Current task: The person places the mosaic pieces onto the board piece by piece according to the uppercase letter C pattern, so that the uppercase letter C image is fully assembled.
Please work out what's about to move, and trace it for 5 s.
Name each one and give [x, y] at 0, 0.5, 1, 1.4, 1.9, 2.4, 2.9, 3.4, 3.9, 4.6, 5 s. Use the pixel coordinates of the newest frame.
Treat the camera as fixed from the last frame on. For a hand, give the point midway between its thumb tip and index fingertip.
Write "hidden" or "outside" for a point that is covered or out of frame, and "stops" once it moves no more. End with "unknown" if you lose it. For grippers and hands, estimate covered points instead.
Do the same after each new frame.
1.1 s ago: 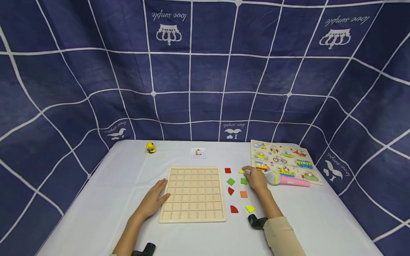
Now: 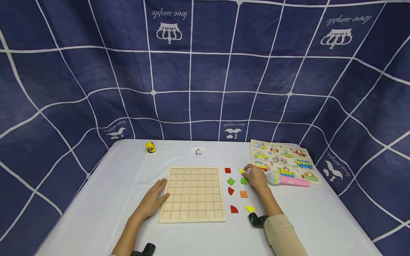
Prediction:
yellow quarter-circle tile: [242, 171] [242, 170] [239, 168] [218, 169] [202, 173] [201, 176] stops
red square tile: [227, 171] [227, 171] [227, 171] [227, 171] [227, 171] [227, 171] [227, 171] [227, 171] [227, 170] [211, 168] [196, 173]
right hand: [242, 174] [239, 172] [237, 171] [216, 171] [199, 176] [197, 178] [200, 176] [224, 167] [228, 173] [210, 170] [194, 175]

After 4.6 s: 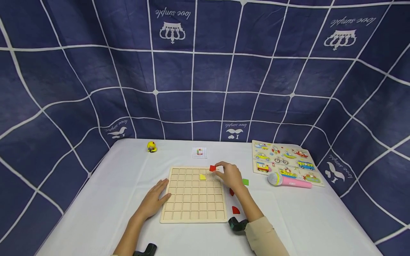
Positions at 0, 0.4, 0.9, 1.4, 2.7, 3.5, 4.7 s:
red square tile: [213, 169] [198, 173] [196, 177] stops
yellow quarter-circle tile: [252, 210] [252, 210] [252, 210] [252, 210] [252, 209] [247, 206] [196, 171]
right hand: [212, 171] [196, 175] [194, 179] [202, 177] [250, 213] [247, 209] [195, 173]

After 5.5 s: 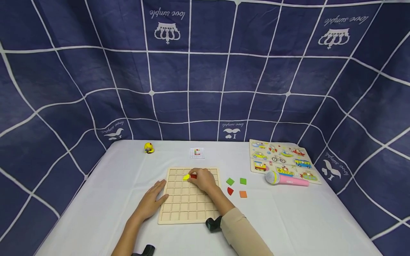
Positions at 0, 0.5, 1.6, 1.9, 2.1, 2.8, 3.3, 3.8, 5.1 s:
green square tile: [230, 181] hidden [230, 181] [226, 179] [214, 179] [186, 183] stops
green square tile: [243, 181] [243, 181] [243, 181] [243, 181] [243, 181] [243, 181] [243, 181] [243, 181] [231, 176]
right hand: [185, 179] [203, 174] [231, 183] [226, 181] [213, 181] [185, 185] [184, 185] [213, 176] [232, 180]

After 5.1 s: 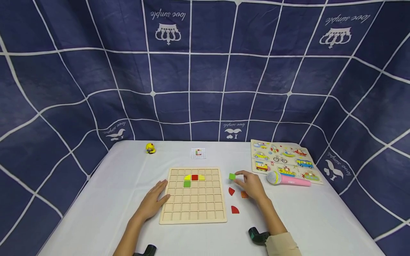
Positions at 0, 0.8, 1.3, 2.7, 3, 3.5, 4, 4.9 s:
green square tile: [232, 176] [190, 189] [187, 190] stops
red quarter-circle tile: [231, 191] [231, 191] [231, 191] [232, 190] [231, 188] [206, 193] [187, 197] [187, 198]
right hand: [233, 181] [189, 192] [186, 192] [230, 195] [229, 193] [203, 197] [183, 201] [199, 196]

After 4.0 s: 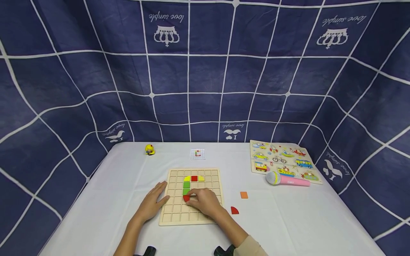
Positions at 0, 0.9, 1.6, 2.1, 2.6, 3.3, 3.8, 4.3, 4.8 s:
orange square tile: [244, 195] [244, 195] [244, 194] [242, 194] [217, 197] [195, 200] stops
right hand: [183, 202] [199, 197] [243, 197] [243, 198] [217, 199] [193, 202] [194, 202] [225, 205] [231, 212]

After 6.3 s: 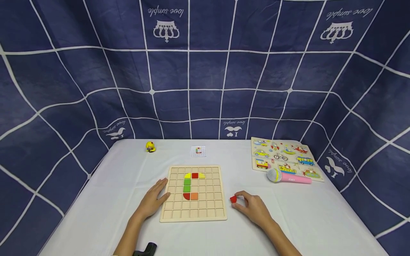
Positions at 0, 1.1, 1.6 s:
red quarter-circle tile: [233, 200] [203, 195] hidden
right hand: [231, 204] [200, 199] unknown

